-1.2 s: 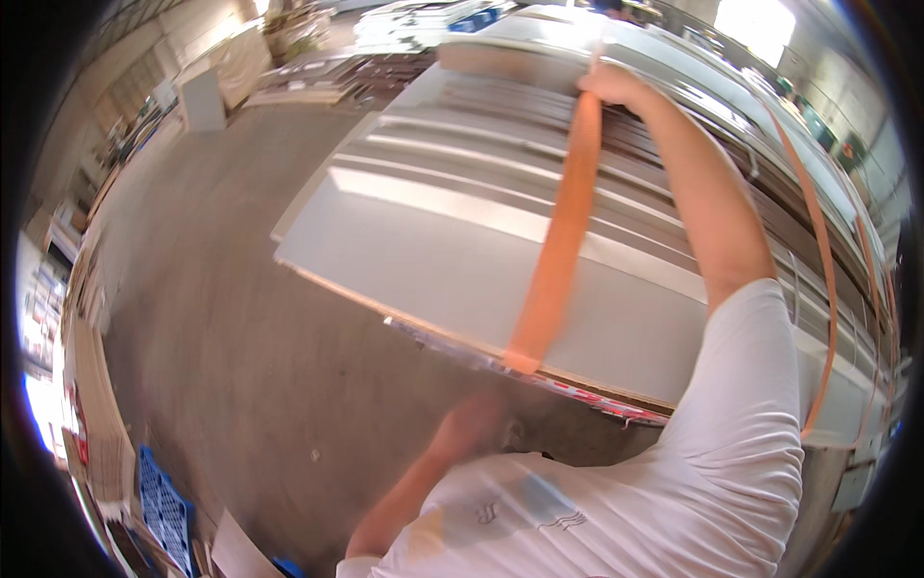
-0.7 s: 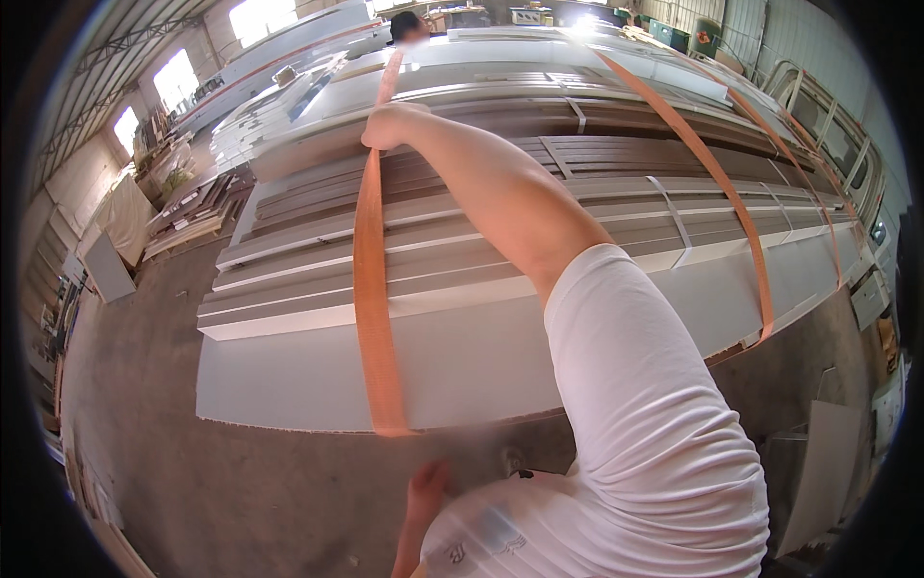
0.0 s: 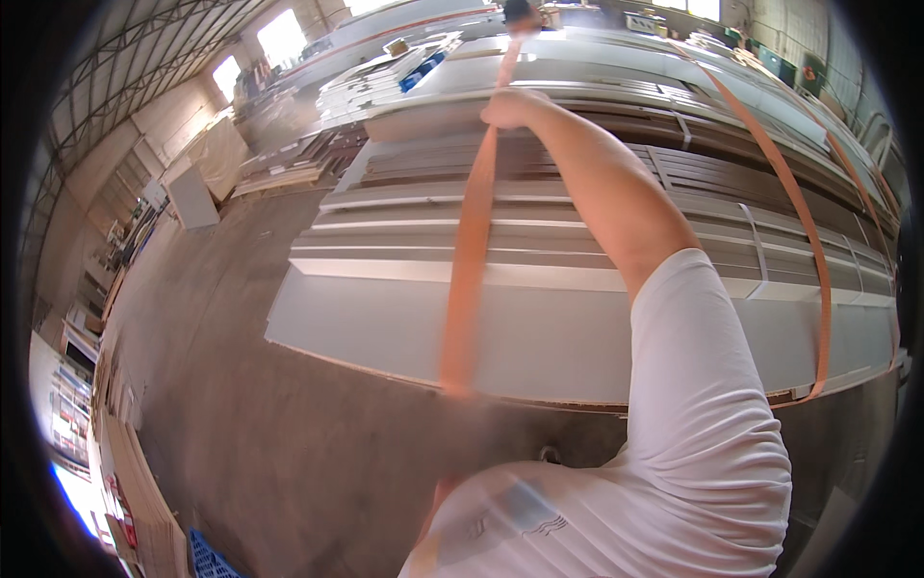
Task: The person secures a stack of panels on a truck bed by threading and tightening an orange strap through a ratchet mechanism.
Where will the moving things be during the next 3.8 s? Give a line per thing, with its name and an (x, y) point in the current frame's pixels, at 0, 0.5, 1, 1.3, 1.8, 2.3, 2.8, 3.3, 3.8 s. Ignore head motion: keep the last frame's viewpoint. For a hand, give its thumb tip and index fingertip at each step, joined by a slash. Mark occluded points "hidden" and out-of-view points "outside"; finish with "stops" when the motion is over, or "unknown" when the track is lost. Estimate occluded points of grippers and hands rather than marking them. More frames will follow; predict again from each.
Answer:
orange tie-down strap: (474, 231) (508, 229) (517, 223) (531, 206) (440, 199) (440, 199) hidden hidden hidden
left hand: (463, 480)/(464, 481) (448, 528)/(452, 529) (455, 502)/(452, 501) (450, 517)/(448, 518) (420, 534)/(424, 534) (346, 524)/(353, 525) (335, 514)/(342, 518) (289, 450)/(295, 454) (243, 383)/(245, 385)
right hand: (488, 118)/(506, 128) (487, 118)/(512, 123) (494, 118)/(514, 118) (498, 115)/(523, 115) (323, 392)/(326, 379) (314, 440)/(319, 437) (272, 396)/(277, 397) (315, 364)/(321, 364) (340, 346)/(344, 347)

